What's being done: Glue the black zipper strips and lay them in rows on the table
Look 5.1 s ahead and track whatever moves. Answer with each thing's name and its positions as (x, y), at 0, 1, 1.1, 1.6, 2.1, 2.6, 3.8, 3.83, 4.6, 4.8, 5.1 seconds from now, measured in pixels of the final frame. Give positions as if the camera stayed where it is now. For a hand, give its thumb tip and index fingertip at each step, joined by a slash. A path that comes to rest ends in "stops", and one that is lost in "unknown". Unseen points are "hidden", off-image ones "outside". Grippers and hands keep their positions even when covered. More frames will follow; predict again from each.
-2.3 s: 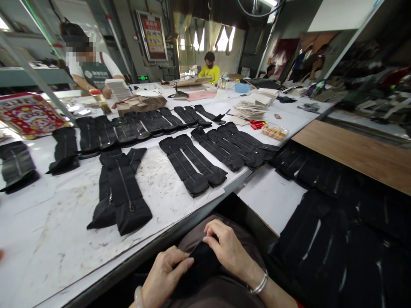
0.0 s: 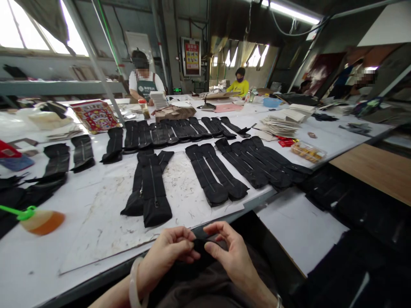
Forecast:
black zipper strip: (196, 261) (179, 267) (180, 266) (157, 274) (184, 221) (207, 257) (201, 277) (201, 277) (206, 278) (202, 282) (200, 283)
left hand: (197, 246)/(196, 243) (184, 243)/(176, 248) (182, 245)/(175, 247) (170, 239)/(167, 244) (146, 215)/(147, 194) (191, 245)/(190, 232) (196, 258)/(198, 259) (197, 259)/(199, 259) (198, 259)/(199, 266) (198, 257)/(199, 265) (199, 257)/(200, 263)
right hand: (205, 245)/(207, 234) (194, 242)/(199, 249) (194, 242)/(199, 247) (178, 266)/(187, 226) (205, 234)/(210, 248) (231, 268)/(234, 280) (209, 258)/(217, 272) (209, 258)/(218, 271) (211, 251)/(208, 271) (207, 271)/(206, 276) (207, 269)/(206, 278)

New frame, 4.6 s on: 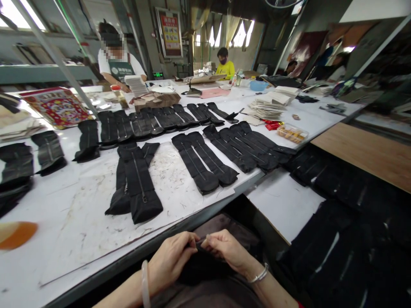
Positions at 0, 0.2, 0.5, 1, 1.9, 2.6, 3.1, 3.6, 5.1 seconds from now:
black zipper strip: (200, 264) (197, 267) (195, 268) (192, 263) (192, 254) (194, 253) (198, 257) (197, 249) (168, 260)
left hand: (192, 247)/(193, 254) (192, 245)/(192, 252) (192, 245)/(194, 250) (186, 245)/(194, 232) (190, 248)/(185, 246) (194, 242)/(194, 242) (197, 248)/(201, 248) (190, 244)/(187, 245) unknown
right hand: (204, 238)/(202, 256) (201, 257)/(200, 261) (202, 255)/(201, 263) (197, 244)/(201, 257) (200, 241)/(192, 238) (205, 244)/(195, 243) (209, 239)/(201, 247) (198, 232)/(194, 231) (195, 255)/(199, 255)

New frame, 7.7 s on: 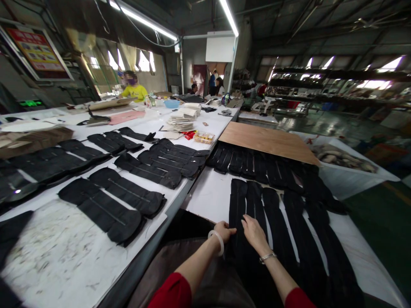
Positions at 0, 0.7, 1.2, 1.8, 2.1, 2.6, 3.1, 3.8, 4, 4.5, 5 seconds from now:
black zipper strip: (239, 229) (176, 260) (149, 304) outside outside outside outside outside outside outside outside
left hand: (240, 224)/(237, 228) (155, 285)/(159, 281) unknown
right hand: (244, 220)/(240, 216) (219, 217)/(217, 221) (170, 262)/(172, 247) (144, 291)/(150, 286) (148, 283)/(155, 281) (143, 286)/(152, 280) (139, 287)/(136, 281) (144, 283)/(129, 294) (143, 285)/(130, 300) (124, 300)/(125, 305) (116, 305)/outside

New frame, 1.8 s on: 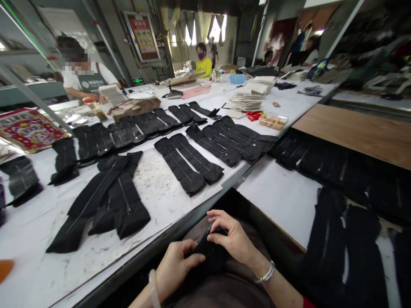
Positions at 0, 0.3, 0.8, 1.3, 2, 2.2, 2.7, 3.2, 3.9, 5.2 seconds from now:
black zipper strip: (207, 255) (206, 256) (204, 255) (198, 255) (192, 257) (190, 257) (187, 261) (182, 259) (156, 254) (113, 238)
left hand: (204, 255)/(199, 261) (202, 249)/(195, 266) (205, 242)/(207, 250) (201, 235)/(197, 238) (200, 239)/(199, 241) (199, 241)/(199, 243) (196, 243)/(195, 240) (195, 239)/(189, 243) (163, 237)/(162, 241) (68, 223)/(64, 205)
right hand: (207, 235)/(211, 234) (209, 231)/(215, 233) (206, 231)/(213, 231) (205, 230)/(203, 225) (208, 230)/(200, 231) (208, 231)/(200, 235) (198, 233)/(198, 236) (192, 233)/(192, 235) (181, 230)/(182, 239) (151, 243)/(158, 251)

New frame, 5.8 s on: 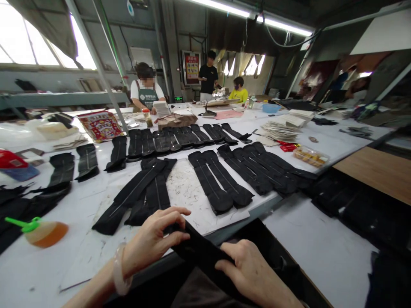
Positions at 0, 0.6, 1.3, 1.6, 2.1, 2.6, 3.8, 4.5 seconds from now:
black zipper strip: (200, 250) (203, 267) (203, 263) (202, 265) (205, 258) (209, 264) (221, 264) (217, 261)
left hand: (184, 231)/(181, 232) (198, 244)/(198, 252) (199, 246)/(203, 233) (205, 249)/(204, 244) (212, 249)/(208, 245) (212, 253)/(209, 252) (223, 252)/(220, 256) (216, 246)/(203, 247)
right hand: (221, 260)/(227, 274) (219, 270)/(216, 280) (214, 255)/(219, 277) (217, 258)/(210, 244) (222, 253)/(210, 245) (225, 259)/(213, 248) (226, 248)/(229, 252) (216, 238)/(213, 239)

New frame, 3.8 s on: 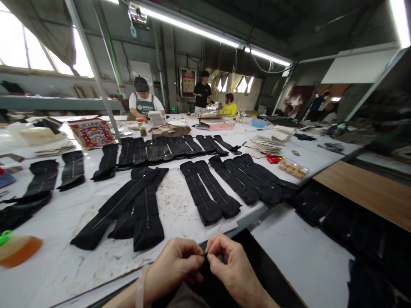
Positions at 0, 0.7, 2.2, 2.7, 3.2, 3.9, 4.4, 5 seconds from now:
black zipper strip: (205, 274) (201, 271) hidden hidden (206, 299) (206, 297) (205, 297) (202, 294)
left hand: (208, 261)/(205, 266) (201, 255)/(189, 257) unknown
right hand: (211, 257)/(214, 261) (202, 247)/(199, 249) unknown

